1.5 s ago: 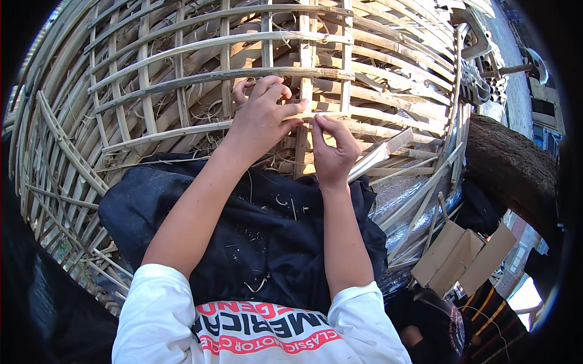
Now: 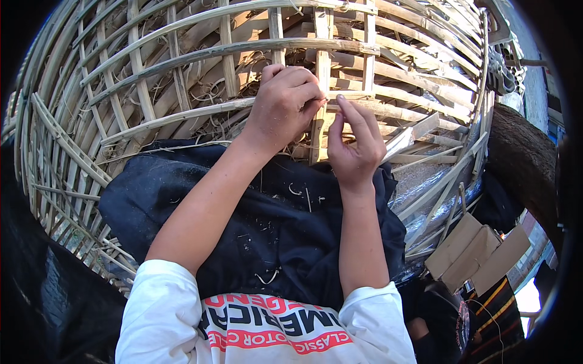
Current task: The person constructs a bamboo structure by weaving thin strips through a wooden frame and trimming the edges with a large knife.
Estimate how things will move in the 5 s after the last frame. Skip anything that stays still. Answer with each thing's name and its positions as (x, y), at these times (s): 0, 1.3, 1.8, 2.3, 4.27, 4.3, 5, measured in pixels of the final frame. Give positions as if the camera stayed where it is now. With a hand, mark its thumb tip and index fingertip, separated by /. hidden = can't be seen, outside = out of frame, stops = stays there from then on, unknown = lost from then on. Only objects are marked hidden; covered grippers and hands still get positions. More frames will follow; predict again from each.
large knife with metal handle: (407, 137) (345, 124) (329, 125) (328, 123) (330, 122) (332, 122) (338, 124)
bamboo lattice panel: (225, 23) (224, 18) (222, 20) (222, 25) (214, 44) (214, 44) (215, 50)
right hand: (345, 117)/(347, 106) (307, 181)/(314, 192) (301, 180)/(314, 189) (304, 179)/(315, 190) (304, 179)/(317, 187) stops

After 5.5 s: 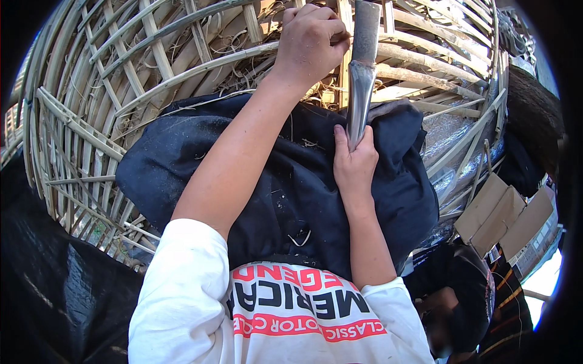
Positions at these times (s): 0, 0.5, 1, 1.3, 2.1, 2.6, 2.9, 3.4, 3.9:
large knife with metal handle: (363, 68) (361, 67) (368, 68) (362, 65) (367, 96) (372, 97) (371, 101) (376, 73) (386, 48)
bamboo lattice panel: (232, 11) (231, 14) (230, 18) (231, 19) (221, 30) (219, 32) (220, 34) outside outside
left hand: (344, 40)/(338, 36) (346, 39)/(337, 37) (346, 41)/(337, 37) (347, 39)/(339, 36) (348, 37)/(339, 34) (349, 37)/(341, 35) (352, 37)/(343, 33) (348, 43)/(348, 16) (315, 47)/(315, 27)
right hand: (336, 127)/(349, 135) (337, 127)/(350, 136) (339, 127)/(352, 135) (338, 125)/(352, 135) (341, 160)/(354, 157) (344, 159)/(354, 158) (343, 159)/(354, 157) (351, 132)/(357, 122) (352, 102)/(361, 101)

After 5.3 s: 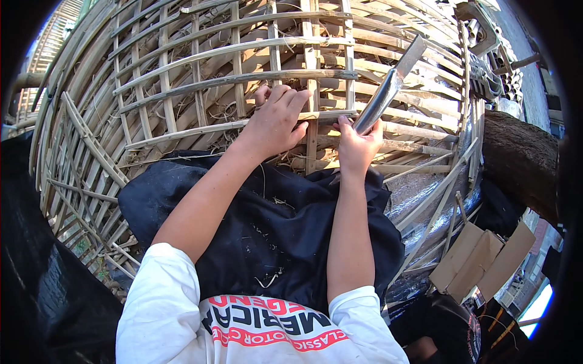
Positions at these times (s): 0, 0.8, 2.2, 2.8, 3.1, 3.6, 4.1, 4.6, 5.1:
large knife with metal handle: (394, 80) (320, 162) (328, 140) (317, 148) (319, 147) (324, 147) (321, 139) (357, 156) (413, 195)
bamboo lattice panel: (235, 47) (234, 46) (235, 44) (233, 48) (232, 54) (223, 68) (226, 75) (232, 70) (237, 64)
right hand: (343, 115)/(360, 113) (300, 210)/(312, 205) (306, 177)/(320, 179) (300, 184)/(315, 185) (301, 183)/(315, 185) (300, 180)/(314, 182) (299, 175)/(313, 176) (320, 184)/(323, 190) (371, 214)/(372, 217)

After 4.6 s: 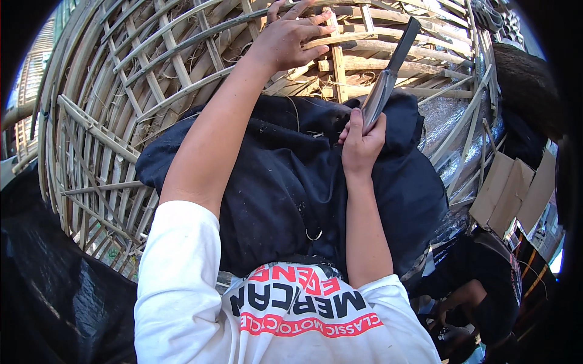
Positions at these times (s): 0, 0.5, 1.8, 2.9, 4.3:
large knife with metal handle: (388, 75) (451, 108) (423, 78) stops
bamboo lattice panel: (241, 11) outside outside outside outside
left hand: (326, 47)/(331, 30) (322, 39)/(332, 17) (345, 175)/(347, 160) (334, 103)/(330, 88) (317, 55)/(326, 38)
right hand: (357, 108)/(359, 117) (415, 132)/(416, 137) (454, 152)/(452, 148) (456, 161)/(459, 162) (346, 50)/(345, 43)

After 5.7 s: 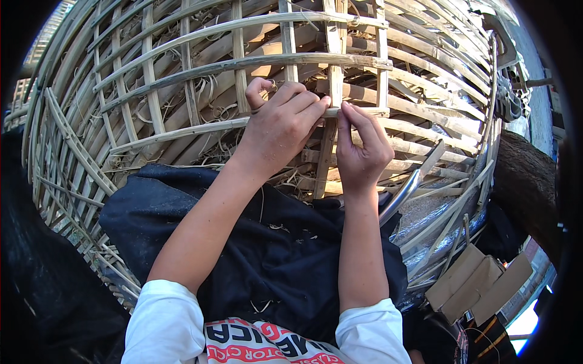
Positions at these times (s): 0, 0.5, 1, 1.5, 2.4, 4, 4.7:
bamboo lattice panel: (237, 25) (234, 18) (235, 18) outside outside outside outside
left hand: (313, 119)/(326, 104) outside outside outside (323, 87)/(320, 67) (335, 86)/(346, 65) (339, 81)/(331, 79)
right hand: (343, 114)/(346, 104) (339, 116)/(342, 107) (341, 116)/(347, 109) (347, 100)/(353, 91) (353, 79)/(358, 69) (343, 89)/(342, 75) (344, 93)/(341, 74)

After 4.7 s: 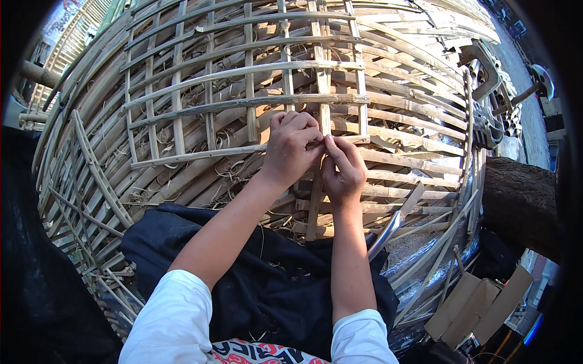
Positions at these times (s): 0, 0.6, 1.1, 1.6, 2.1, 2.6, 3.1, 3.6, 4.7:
large knife with metal handle: (398, 218) (396, 221) (411, 219) (337, 175) stops
right hand: (331, 151)/(327, 136) (377, 235)/(401, 237) (380, 238)/(390, 241) (318, 213)/(336, 204) stops

